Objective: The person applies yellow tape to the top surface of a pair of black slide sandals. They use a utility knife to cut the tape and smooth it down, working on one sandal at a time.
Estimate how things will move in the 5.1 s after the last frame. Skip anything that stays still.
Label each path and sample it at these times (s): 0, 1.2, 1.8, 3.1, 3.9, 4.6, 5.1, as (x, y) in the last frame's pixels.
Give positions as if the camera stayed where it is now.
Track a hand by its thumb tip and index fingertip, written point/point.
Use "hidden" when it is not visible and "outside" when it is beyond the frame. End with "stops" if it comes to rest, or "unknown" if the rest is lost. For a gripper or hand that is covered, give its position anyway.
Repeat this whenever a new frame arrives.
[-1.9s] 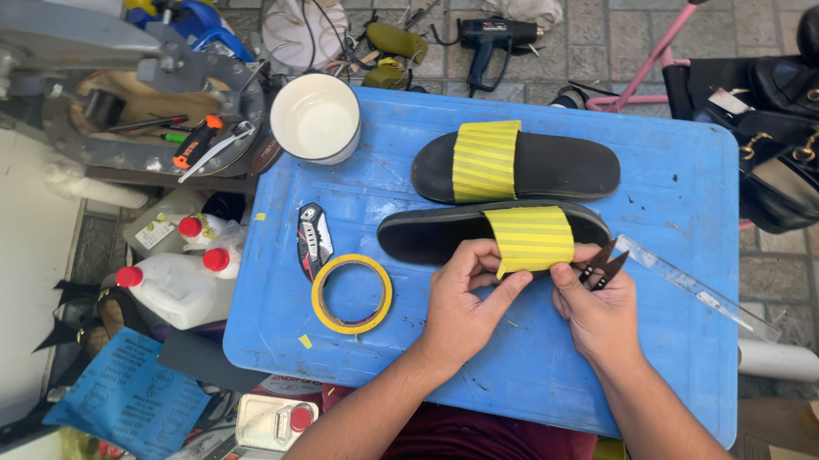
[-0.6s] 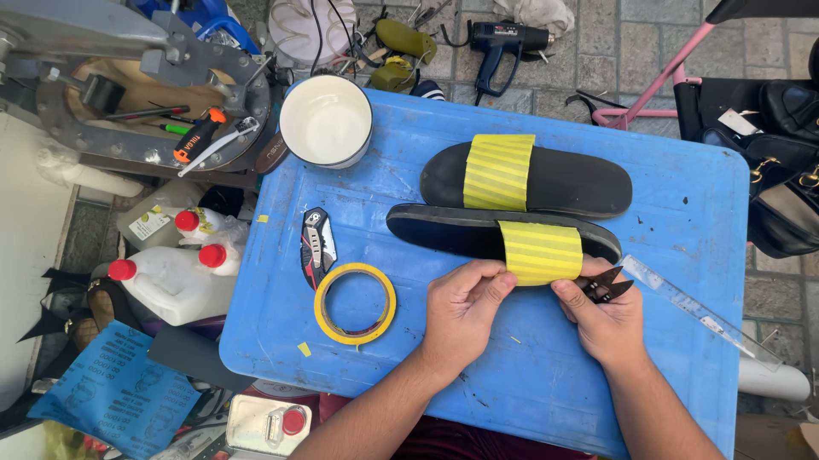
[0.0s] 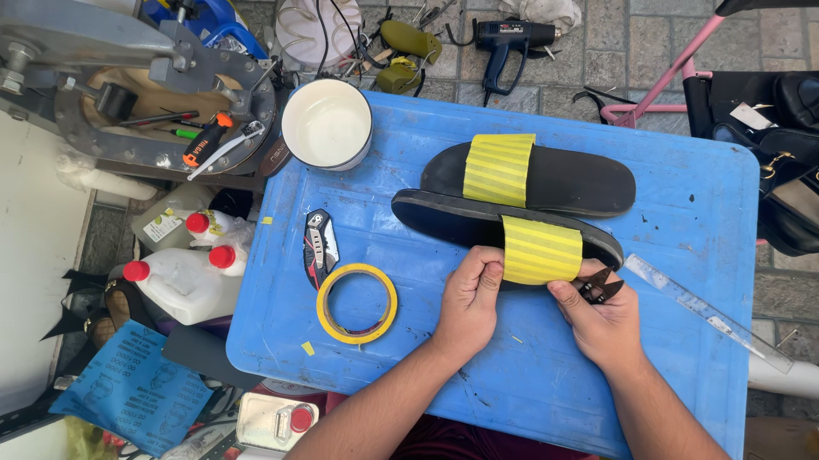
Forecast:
black slide sandal with yellow-taped strap: (508, 236) (506, 236) (505, 232) (509, 228) (515, 253) (501, 290) (501, 290)
roll of yellow tape: (357, 304) (357, 304) (357, 304) (420, 329) (684, 303) (624, 297) (622, 303)
black thread snips: (598, 289) (597, 297) (597, 292) (619, 320) (672, 334) (686, 332) (721, 342)
left hand: (502, 263)/(508, 270) (489, 281)/(490, 264) (525, 287)/(517, 262) (407, 386)/(396, 362) (472, 289)/(473, 222) (559, 287)/(545, 285) (519, 274)/(509, 281)
right hand: (556, 286)/(557, 270) (552, 285)/(555, 263) (550, 285)/(557, 268) (568, 315)/(596, 281) (702, 299)/(694, 283) (645, 310)/(650, 283) (656, 320)/(697, 283)

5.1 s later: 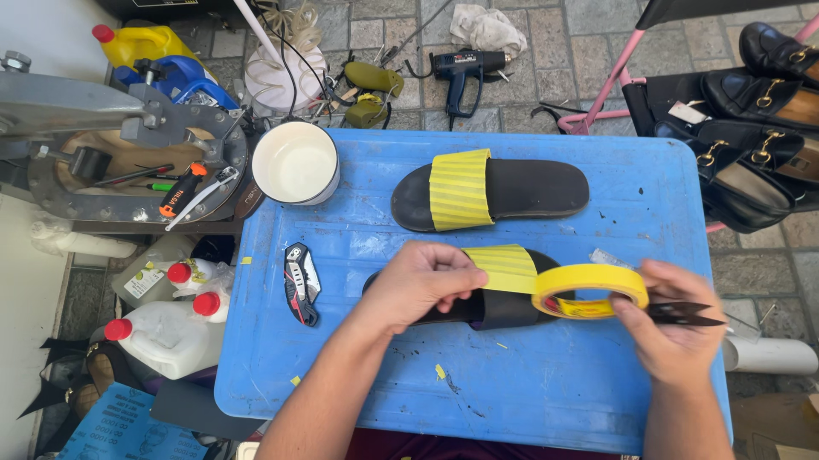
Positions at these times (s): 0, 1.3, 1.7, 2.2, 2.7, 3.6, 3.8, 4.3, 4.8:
black slide sandal with yellow-taped strap: (476, 296) (476, 296) (476, 296) (476, 296) (476, 296) (491, 291) (488, 294) (493, 294) (482, 300)
roll of yellow tape: (590, 291) (607, 306) (607, 304) (605, 305) (603, 310) (601, 304) (606, 306) (610, 306) (616, 313)
black thread snips: (678, 314) (616, 309) (614, 303) (612, 300) hidden hidden hidden hidden (626, 281)
left hand: (486, 276)/(478, 284) (469, 268)/(456, 276) (469, 268)/(456, 276) (469, 269)/(453, 276) (468, 273)/(456, 277) (535, 287)/(510, 250) (510, 283)/(511, 248) (491, 281)/(512, 233) (572, 304)/(586, 292)
right hand: (620, 302)/(648, 262) (595, 331)/(564, 295) (590, 325)/(556, 291) (590, 322)/(556, 294) (583, 318)/(555, 295) (583, 316)/(559, 297) (587, 317)/(552, 293) (587, 318)/(553, 294) (594, 306)/(605, 275)

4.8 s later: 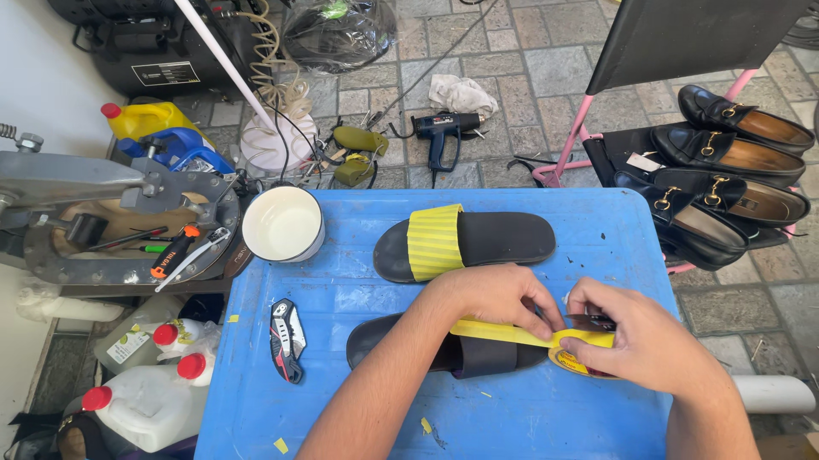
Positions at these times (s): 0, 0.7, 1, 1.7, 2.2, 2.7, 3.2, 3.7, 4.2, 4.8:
black slide sandal with yellow-taped strap: (458, 349) (458, 349) (458, 349) (458, 349) (458, 349) (458, 349) (458, 349) (458, 349) (450, 331) (430, 314)
roll of yellow tape: (585, 353) (598, 346) (596, 347) (593, 345) (595, 339) (601, 287) (327, 300) stops
black thread snips: (591, 322) (635, 412) (550, 405) (525, 379) (526, 368) (541, 404) (522, 388) (523, 386) (533, 382) (546, 350)
left hand: (546, 346)/(560, 334) (553, 340)/(569, 330) (551, 340)/(565, 330) (549, 342)/(562, 331) (551, 336)/(564, 325) (564, 308)/(578, 293) (353, 325)/(342, 317) (463, 359)/(420, 295) (482, 343)/(440, 272) (481, 345)/(436, 306)
right hand: (565, 347)/(572, 317) (619, 429)/(625, 399) (537, 423)/(539, 383) (526, 374)/(516, 356) (529, 362)/(518, 346) (505, 404)/(508, 391) (502, 363)/(503, 342) (496, 362)/(506, 327) (503, 362)/(521, 323) (509, 337)/(514, 321)

